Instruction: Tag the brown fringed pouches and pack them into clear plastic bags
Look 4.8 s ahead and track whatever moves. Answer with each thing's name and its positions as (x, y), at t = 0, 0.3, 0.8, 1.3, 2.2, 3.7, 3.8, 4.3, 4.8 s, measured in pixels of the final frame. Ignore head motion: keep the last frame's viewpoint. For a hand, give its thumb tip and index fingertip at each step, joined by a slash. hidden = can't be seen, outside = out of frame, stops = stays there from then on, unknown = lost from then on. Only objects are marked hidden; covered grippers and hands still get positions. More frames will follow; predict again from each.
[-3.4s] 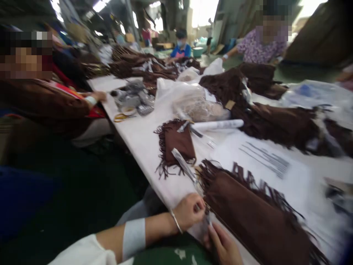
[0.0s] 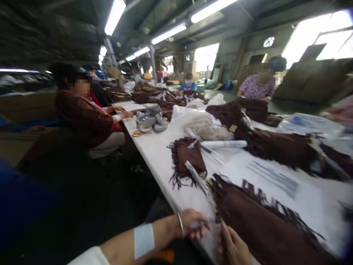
large brown fringed pouch: (262, 228) (263, 239) (257, 231) (259, 235) stops
small clear plastic sleeve: (203, 226) (195, 236) (189, 227) (194, 238) (200, 225) (193, 232) (196, 231) (198, 232) (198, 234)
left hand: (209, 222)/(209, 233) (203, 226)/(204, 240) (193, 231)/(193, 232) (198, 225)/(204, 246) (195, 228)/(197, 227) (200, 236)/(199, 237) (200, 232)/(200, 241) (199, 237)/(198, 238) (200, 239)/(198, 244)
right hand: (222, 226)/(218, 239) (218, 226)/(213, 238) (213, 221)/(206, 224) (214, 223)/(208, 224) (214, 223)/(211, 238) (205, 231)/(203, 239) (207, 231)/(204, 240) (206, 230)/(202, 237) (205, 229)/(203, 242)

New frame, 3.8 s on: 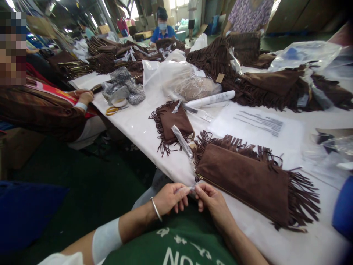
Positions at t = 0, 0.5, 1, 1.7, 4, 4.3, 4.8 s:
large brown fringed pouch: (243, 180) (243, 180) (243, 180) (244, 179) (240, 173) (241, 179) (242, 178)
small clear plastic sleeve: (186, 190) (189, 190) (189, 192) (189, 200) (186, 194) (184, 199) (185, 195)
left hand: (190, 191)/(192, 196) (189, 194)/(190, 194) (190, 195)/(190, 199) (194, 200)/(190, 198) (190, 196)/(189, 199) (189, 191)/(192, 199) (194, 186)/(196, 193)
right hand: (196, 187)/(195, 195) (196, 187)/(194, 193) (194, 187)/(194, 196) (198, 188)/(196, 194) (198, 185)/(197, 196) (200, 177)/(199, 189) (201, 178)/(201, 189)

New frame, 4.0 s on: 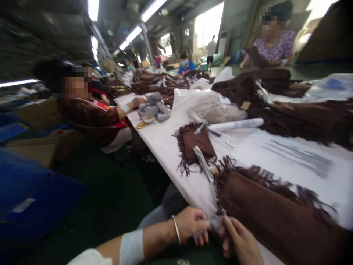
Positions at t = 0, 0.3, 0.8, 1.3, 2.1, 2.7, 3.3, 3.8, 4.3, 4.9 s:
large brown fringed pouch: (279, 217) (281, 225) (281, 224) (280, 224) (279, 224) (278, 224) (277, 225) (245, 190) (273, 215) (273, 220)
small clear plastic sleeve: (208, 225) (207, 230) (208, 226) (216, 221) (220, 220) (211, 225) (230, 247) (229, 245) (229, 242) (220, 237)
left hand: (214, 228)/(211, 232) (213, 222)/(216, 233) (219, 218)/(220, 226) (219, 221)/(216, 225) (223, 219)/(219, 218) (228, 216)/(223, 219) (224, 215)/(223, 222) (219, 224)/(219, 220) (221, 226)/(221, 222) (226, 220)/(223, 222)
right hand: (223, 217)/(221, 232) (226, 209)/(224, 223) (227, 210)/(226, 224) (226, 214)/(224, 228) (231, 222)/(225, 218) (229, 224)/(224, 217) (227, 221)/(224, 217) unknown

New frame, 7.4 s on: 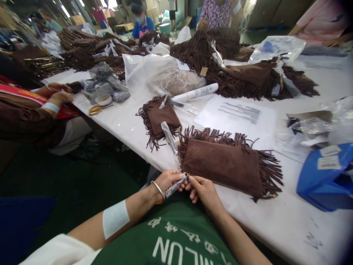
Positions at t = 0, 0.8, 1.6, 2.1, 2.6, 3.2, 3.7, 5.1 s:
small clear plastic sleeve: (175, 187) (178, 190) (183, 178) (183, 173) (180, 178) (185, 180) (178, 190) (182, 192)
left hand: (186, 176)/(185, 178) (187, 176)/(187, 179) (186, 182)/(188, 178) (182, 180)/(185, 174) (180, 181)/(186, 172) (184, 181)/(181, 175) (188, 178)/(187, 181) (184, 183)/(189, 178)

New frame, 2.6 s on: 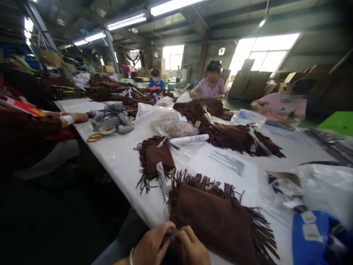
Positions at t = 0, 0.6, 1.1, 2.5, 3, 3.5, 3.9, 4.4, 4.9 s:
large brown fringed pouch: (215, 221) (213, 222) (213, 222) (213, 221) (211, 220) (209, 212) (214, 216) (212, 220) (212, 220)
small clear plastic sleeve: (170, 236) (175, 240) (165, 255) (170, 259) (175, 235) (178, 229) (174, 234) (174, 240) (172, 241)
left hand: (169, 241)/(178, 228) (174, 241)/(171, 231) (179, 237)/(177, 241) (174, 245)/(180, 237) (177, 230)/(173, 235) (181, 232)/(176, 233) (180, 237)/(177, 234) (176, 243)/(175, 237) (175, 242)/(175, 238)
right hand: (179, 239)/(175, 241) (185, 236)/(184, 244) (179, 242)/(174, 236) (180, 233)/(176, 238) (183, 235)/(178, 233) outside unknown

